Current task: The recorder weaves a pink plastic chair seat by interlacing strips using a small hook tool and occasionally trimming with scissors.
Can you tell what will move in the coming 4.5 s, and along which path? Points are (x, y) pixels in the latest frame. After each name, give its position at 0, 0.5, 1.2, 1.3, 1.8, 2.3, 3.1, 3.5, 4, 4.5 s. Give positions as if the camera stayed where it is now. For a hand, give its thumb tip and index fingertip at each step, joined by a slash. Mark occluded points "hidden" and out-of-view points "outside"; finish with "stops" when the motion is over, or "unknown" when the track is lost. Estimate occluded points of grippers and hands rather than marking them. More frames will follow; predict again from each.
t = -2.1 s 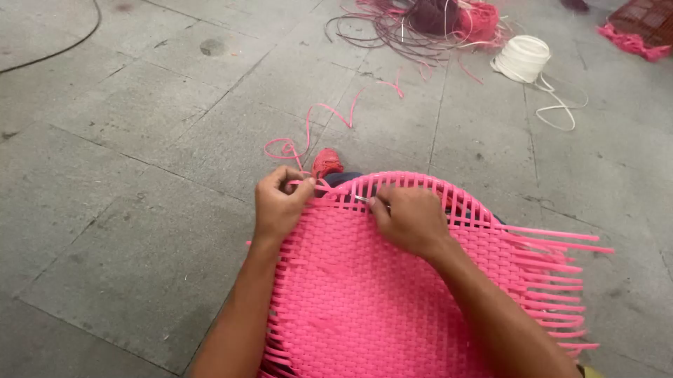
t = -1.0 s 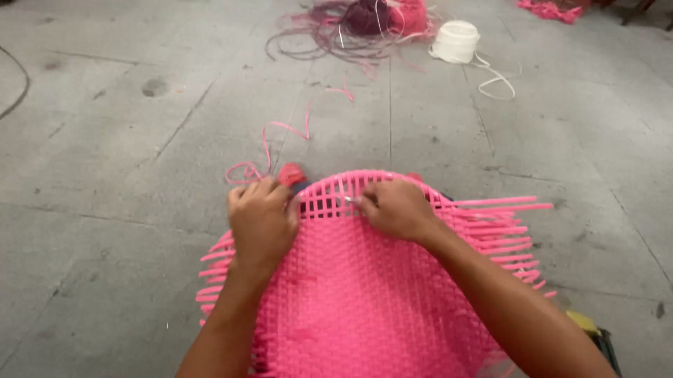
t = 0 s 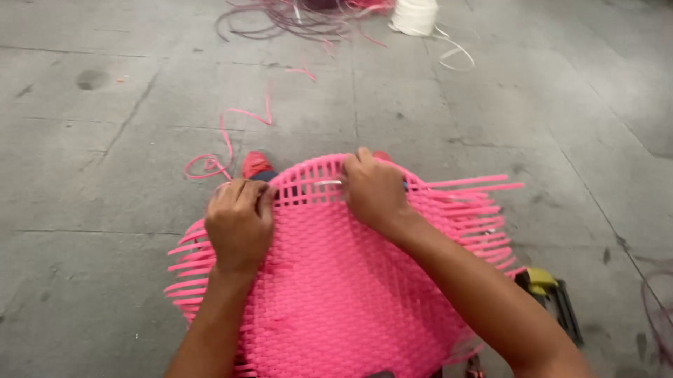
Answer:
pink woven chair seat: (347, 273) (350, 270) (352, 272) (354, 273) (346, 274) (348, 284) (350, 271) (342, 274) (336, 283) (336, 283)
hook tool with blue handle: (339, 183) (347, 188) (499, 164) (499, 163) (493, 151) (317, 191) (323, 181) (362, 215) (427, 271) (456, 262)
long pink plastic strip: (268, 187) (266, 192) (381, 181) (389, 178) (362, 179) (254, 202) (295, 199) (294, 200) (298, 201) (308, 225)
left hand: (273, 188)/(265, 190) (269, 191)/(263, 195) (282, 202)/(275, 199) (280, 203)/(272, 202) (245, 200)/(246, 195) (258, 197)/(259, 191) (294, 203)/(296, 196) (288, 201)/(289, 194) (378, 251)/(384, 213) (309, 230)/(306, 232)
right hand: (344, 176)/(352, 172) (347, 182)/(356, 174) (482, 172)/(501, 178) (487, 170)/(506, 177) (482, 155)/(473, 148) (326, 191)/(312, 180) (339, 190)/(328, 192) (358, 193)/(334, 191) (445, 260)/(401, 232) (439, 270)/(441, 242)

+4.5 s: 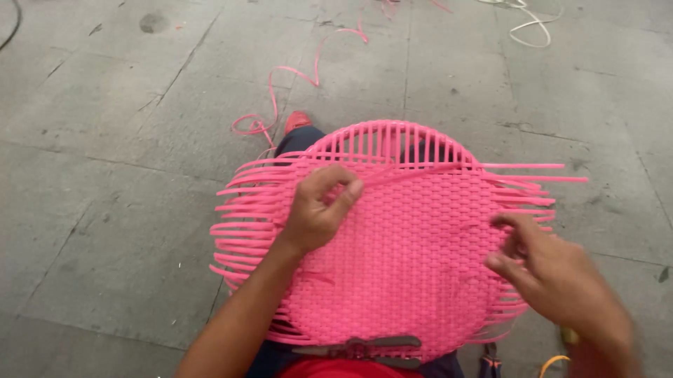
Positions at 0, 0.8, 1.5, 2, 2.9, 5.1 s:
pink woven chair seat: (387, 242) (390, 242) (383, 235) (377, 230) (397, 229) (406, 210)
hook tool with blue handle: (511, 246) (415, 152) (445, 158) (451, 159) (465, 141) hidden
long pink plastic strip: (363, 182) (363, 144) (381, 141) (405, 138) (426, 141) (393, 148)
left hand: (361, 188)/(357, 190) (359, 137)/(350, 139) (376, 139)/(368, 138) (400, 133)/(388, 138) (401, 142)/(392, 145) (398, 189)/(404, 177)
right hand: (491, 250)/(498, 222) (419, 151)/(428, 158) (455, 159)/(467, 170) (456, 160)/(464, 165) (455, 151)/(472, 142) (371, 285)/(369, 285)

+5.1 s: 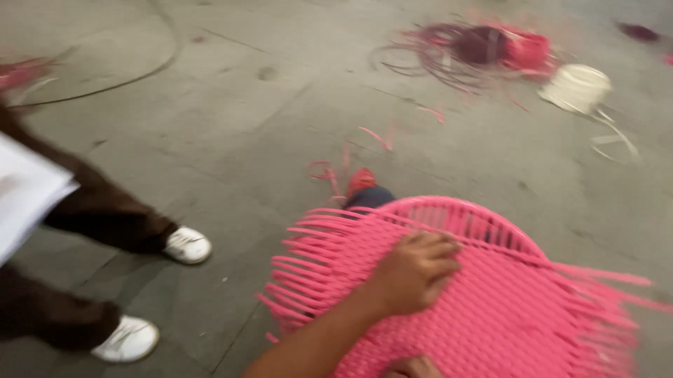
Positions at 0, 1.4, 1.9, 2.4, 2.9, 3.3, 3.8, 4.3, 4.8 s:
pink woven chair seat: (457, 305) (435, 318) (438, 324) (425, 331) (440, 343) (430, 336) (433, 341) (433, 342) (457, 348)
hook tool with blue handle: hidden outside (501, 318) (599, 260) (529, 271) (614, 295) (613, 299) (508, 280) (627, 344)
long pink plastic strip: (452, 239) (476, 222) (477, 232) (465, 230) (508, 258) (481, 241) (486, 243) (499, 276) (588, 323)
left hand: (449, 280)/(457, 269) (475, 234)/(486, 240) (478, 228)/(476, 239) (477, 226)/(462, 224) (508, 263)/(496, 259) (493, 241)/(479, 238) (498, 240)/(484, 238) (499, 285)/(498, 273) (543, 314)/(544, 299)
right hand: (395, 376)/(392, 375) outside (519, 329)/(516, 316) (528, 257)/(525, 258) (525, 277)/(534, 267) (534, 274)/(532, 278) (539, 283)/(538, 284) (518, 289)/(528, 293) (640, 348)/(661, 362)

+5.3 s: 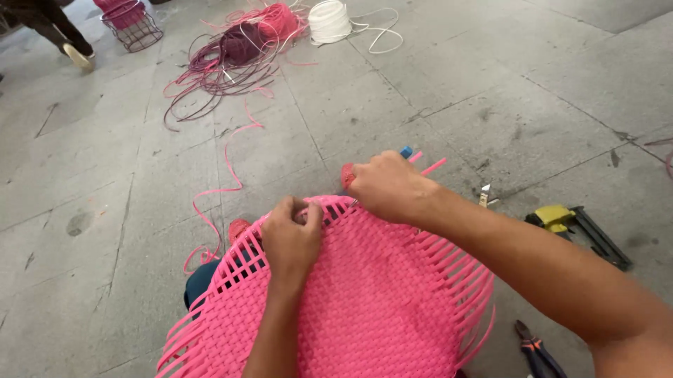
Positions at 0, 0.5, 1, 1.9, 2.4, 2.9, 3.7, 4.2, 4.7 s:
pink woven chair seat: (331, 302) (332, 306) (334, 305) (329, 300) (340, 296) (344, 293) (356, 294) stops
hook tool with blue handle: (403, 154) (350, 204) (374, 227) (450, 140) (369, 193) (398, 169) (328, 199) (427, 356) hidden
long pink plastic strip: (310, 215) (335, 207) (351, 220) (391, 179) (366, 195) (376, 182) (322, 224) (202, 272) (199, 277)
left hand: (313, 201)/(305, 208) (328, 199)/(320, 203) (354, 219)/(343, 216) (319, 220)/(310, 199) (338, 241)/(314, 205) (340, 244)/(315, 209) (323, 250)/(307, 226) (275, 280)/(258, 241) (264, 285)/(228, 258)
right hand: (365, 194)/(362, 190) (354, 201)/(357, 196) (382, 221)/(390, 218) (428, 133)/(418, 123) (362, 195)/(369, 180) (383, 169)/(392, 170) (345, 208)/(334, 210) outside (421, 344)/(415, 341)

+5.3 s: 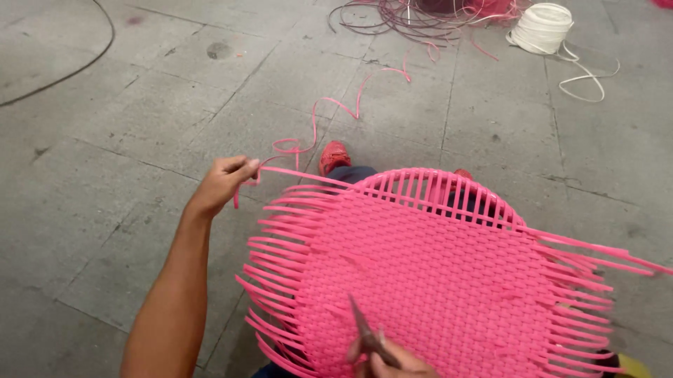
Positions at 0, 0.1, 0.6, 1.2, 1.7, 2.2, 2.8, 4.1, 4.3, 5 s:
pink woven chair seat: (423, 286) (423, 286) (423, 286) (423, 286) (423, 286) (418, 290) (420, 300) (426, 296) (425, 294) (421, 293)
hook tool with blue handle: hidden hidden (306, 272) (442, 374) (414, 281) (384, 182) (432, 150) (380, 195) (390, 188) (470, 198)
dark metal scissors: (367, 336) (339, 325) (299, 229) hidden hidden hidden hidden hidden hidden hidden
long pink plastic strip: (268, 169) (261, 165) (265, 185) (261, 223) (331, 235) (342, 170) (344, 173) (353, 193) (381, 185) (345, 167)
left hand: (257, 162)/(262, 179) (250, 163)/(251, 176) (259, 183)/(247, 195) (270, 226)/(257, 218) (256, 200)/(265, 205) (336, 169)/(333, 173) (334, 171)/(336, 177) (357, 186)/(353, 182) (368, 187)/(378, 167) (336, 161)/(335, 164)
right hand: (376, 343)/(356, 356) (344, 344)/(326, 347) (302, 212)/(280, 225) (374, 370)/(371, 360) (434, 298)/(440, 298) (405, 182)/(384, 181) (379, 191)/(367, 196) (376, 199)/(387, 195) (394, 185)/(401, 184) (405, 197)/(412, 202)

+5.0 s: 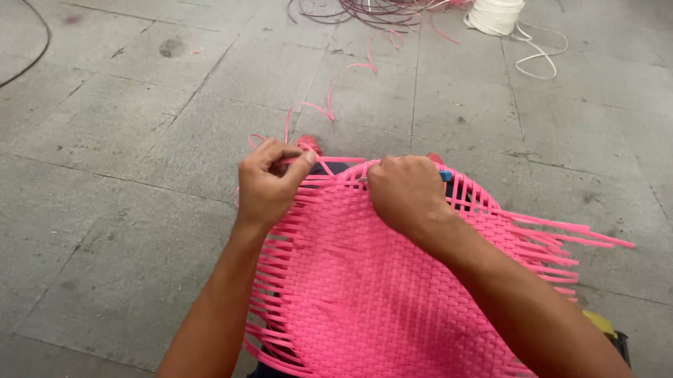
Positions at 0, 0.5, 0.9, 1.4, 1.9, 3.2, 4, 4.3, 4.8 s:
pink woven chair seat: (405, 275) (402, 273) (405, 275) (401, 278) (406, 281) (401, 276) (394, 286) (403, 287) (403, 277)
hook tool with blue handle: (442, 176) (438, 176) (441, 176) (364, 182) (441, 177) (375, 183) (609, 217) (398, 189) (466, 196)
long pink plastic strip: (316, 159) (302, 164) (305, 170) (338, 179) (348, 177) (347, 178) (506, 207) (348, 156) (347, 165)
left hand: (306, 153)/(305, 156) (305, 163)/(298, 162) (308, 163)/(300, 160) (328, 172)/(326, 172) (338, 176)/(336, 171) (350, 174)/(336, 170) (386, 196)/(374, 188) (329, 156)/(327, 161) (332, 161)/(325, 166)
right hand: (379, 183)/(387, 187) (373, 183)/(380, 188) (370, 182)/(379, 186) (371, 180)/(381, 184) (378, 185)/(380, 188) (386, 188)/(390, 188) (552, 199)/(559, 211) (408, 188)/(412, 185) (402, 186)/(406, 187)

